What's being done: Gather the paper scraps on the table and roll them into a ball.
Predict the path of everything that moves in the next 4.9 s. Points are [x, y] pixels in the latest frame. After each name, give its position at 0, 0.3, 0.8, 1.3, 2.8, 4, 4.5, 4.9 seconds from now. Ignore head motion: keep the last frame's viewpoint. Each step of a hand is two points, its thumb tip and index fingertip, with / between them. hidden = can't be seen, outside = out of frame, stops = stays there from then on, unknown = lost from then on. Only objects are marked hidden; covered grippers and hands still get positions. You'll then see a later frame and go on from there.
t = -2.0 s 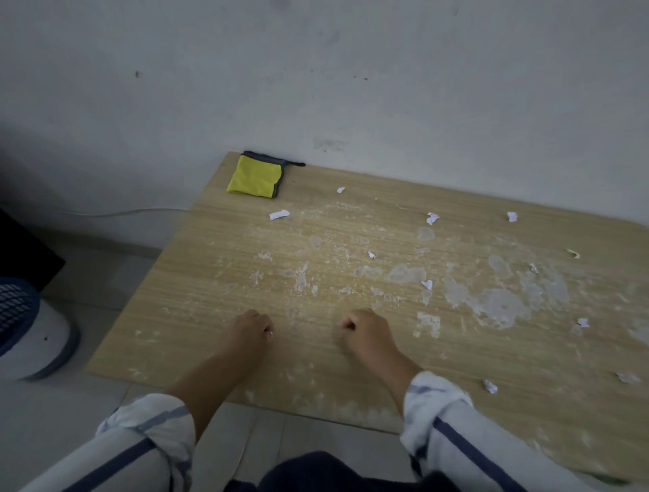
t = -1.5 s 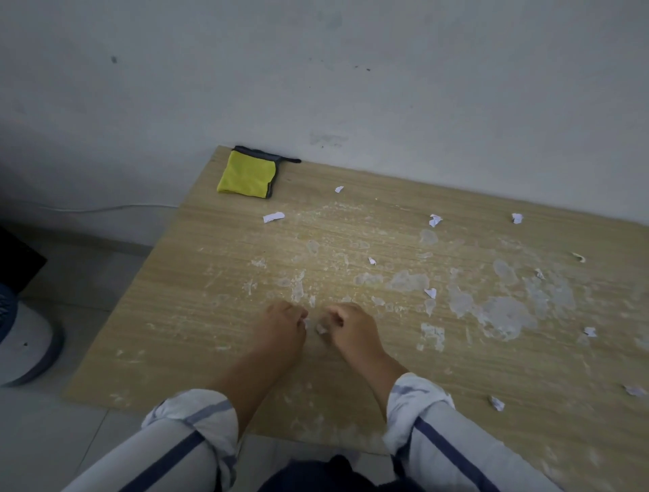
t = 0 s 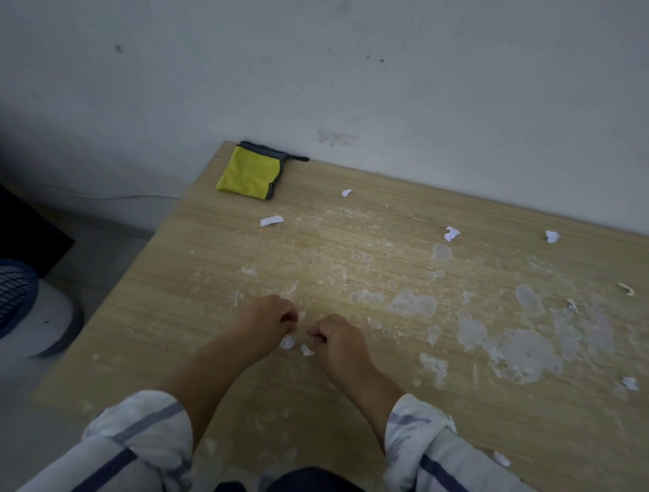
left hand: [293, 320]/[295, 319] [283, 320]/[291, 310] [273, 243]/[279, 217] [268, 232]/[277, 216] [321, 388]/[334, 363] [594, 427]/[567, 373] [629, 390]/[638, 380] [567, 369]/[582, 373]
right hand: [314, 336]/[309, 337] [307, 340]/[301, 339] [328, 273]/[322, 259] [345, 205]/[338, 182] [365, 390]/[372, 361] outside outside [621, 425]/[603, 407]

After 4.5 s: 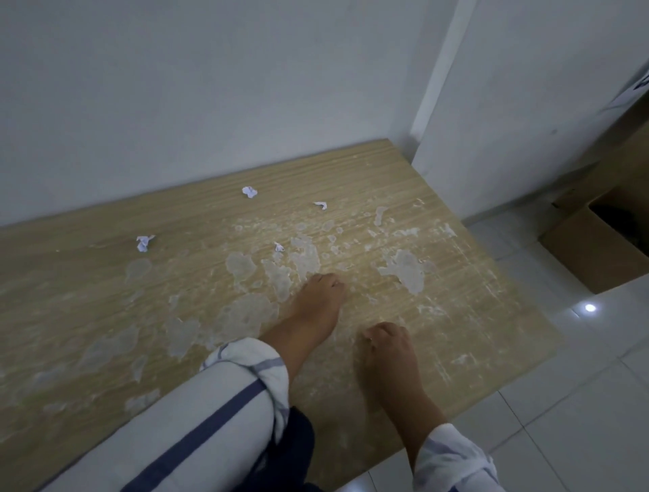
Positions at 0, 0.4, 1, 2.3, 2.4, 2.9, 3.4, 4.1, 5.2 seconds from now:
crumpled white paper scrap: [249, 192] [249, 192] [249, 192] [249, 192] [249, 192] [249, 192] [249, 192] [249, 192] [246, 222]
left hand: [334, 294]/[343, 279] [273, 314]/[290, 307] outside outside outside [142, 382]/[144, 341] [210, 294]/[194, 274] [151, 256]/[158, 248] [241, 223]/[246, 221]
right hand: [372, 347]/[366, 340] [323, 334]/[313, 326] [8, 470]/[3, 462] outside [5, 470]/[8, 440] [178, 354]/[196, 330] [268, 253]/[271, 233] [302, 228]/[298, 213] [285, 231]/[278, 232]

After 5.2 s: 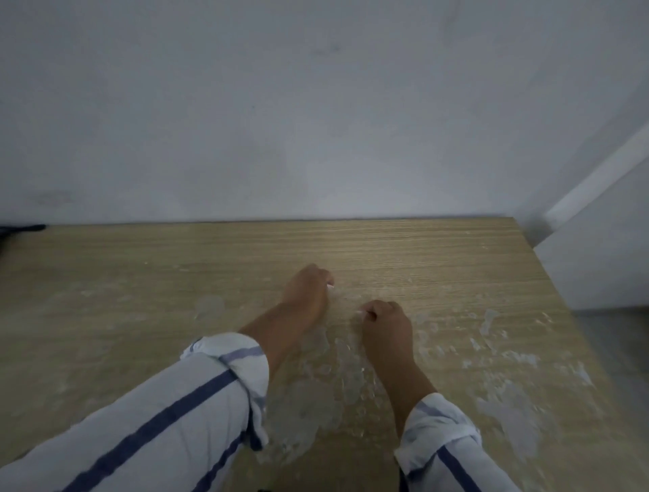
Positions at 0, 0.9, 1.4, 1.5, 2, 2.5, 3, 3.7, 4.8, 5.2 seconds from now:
left hand: [325, 285]/[330, 283] outside outside outside outside outside outside outside outside outside
right hand: [372, 312]/[363, 308] outside outside outside outside outside [21, 456]/[39, 426] [19, 360]/[40, 332] [6, 347]/[32, 337] [14, 344]/[32, 339]

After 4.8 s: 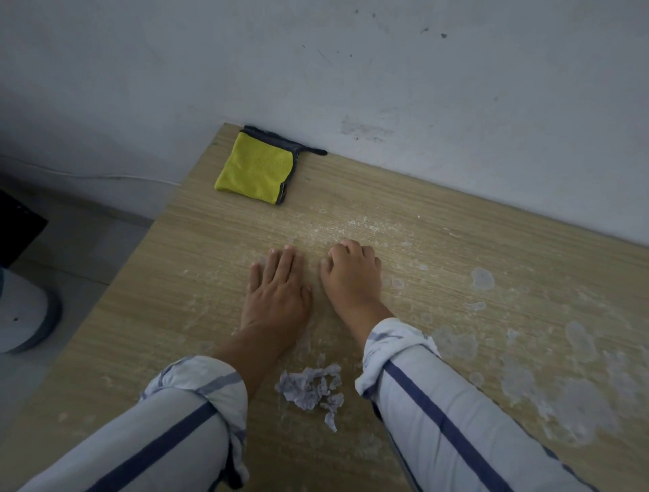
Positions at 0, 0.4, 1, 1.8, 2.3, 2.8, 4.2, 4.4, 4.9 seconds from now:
bunch of white paper scraps: [310, 389] [310, 389] [310, 389] [310, 389] [310, 389] [310, 389] [323, 379] stops
left hand: [306, 278]/[296, 246] [308, 279]/[305, 251] [318, 264]/[320, 256] [318, 259]/[329, 254] [323, 255]/[327, 259] [309, 269]/[318, 271] [310, 403]/[320, 365] [312, 393]/[323, 360] [312, 394]/[322, 357]
right hand: [328, 257]/[334, 253] [333, 256]/[334, 255] [345, 283]/[346, 266] [345, 282]/[346, 272] [347, 281]/[345, 273] [348, 274]/[338, 283] [343, 398]/[329, 377] [339, 389]/[324, 369] [337, 391]/[340, 389]

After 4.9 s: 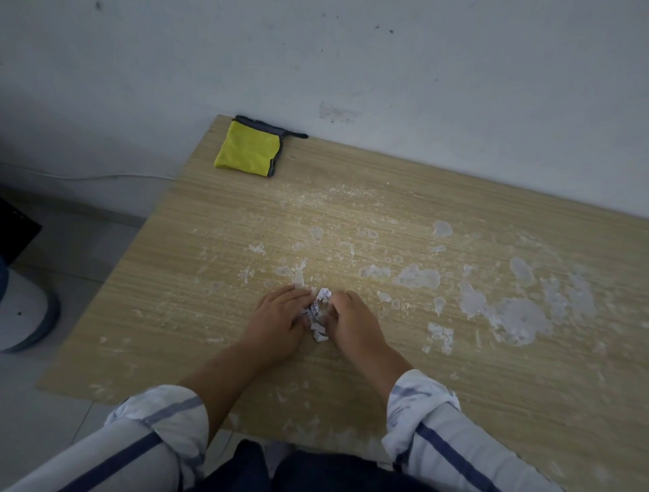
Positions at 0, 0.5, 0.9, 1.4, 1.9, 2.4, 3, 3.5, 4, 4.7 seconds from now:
left hand: [307, 315]/[313, 288] [311, 310]/[315, 287] [356, 305]/[356, 286] [378, 300]/[373, 280] [366, 282]/[365, 278] [376, 279]/[369, 277] [378, 271]/[370, 274] [379, 277]/[380, 282] [321, 283]/[326, 278] [307, 318]/[304, 287]
right hand: [327, 310]/[329, 309] [326, 310]/[327, 303] [384, 312]/[380, 300] [400, 296]/[399, 279] [399, 295]/[401, 284] [397, 297]/[401, 283] [397, 296]/[401, 284] [394, 280]/[390, 268] [352, 295]/[348, 284] [329, 307]/[326, 290]

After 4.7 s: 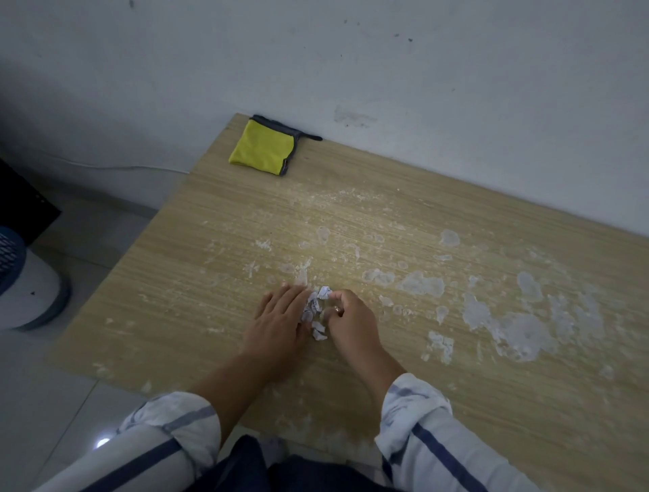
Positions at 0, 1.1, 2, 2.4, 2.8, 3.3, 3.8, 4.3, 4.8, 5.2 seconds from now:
bunch of white paper scraps: [316, 309] [289, 306] stops
left hand: [307, 316]/[307, 285] [349, 332]/[349, 299] [482, 367]/[464, 327] [478, 350]/[468, 324] [472, 342]/[468, 334] [473, 342]/[465, 345] [481, 347]/[472, 342] [486, 342]/[475, 348] [481, 348]/[478, 352] [463, 342]/[463, 346]
right hand: [331, 306]/[329, 290] [377, 326]/[371, 320] [506, 363]/[505, 350] [508, 364]/[506, 352] [510, 365]/[506, 353] [495, 359]/[488, 348] [492, 359]/[487, 347] [494, 356]/[489, 347] [500, 351]/[496, 346] [473, 340]/[476, 320]

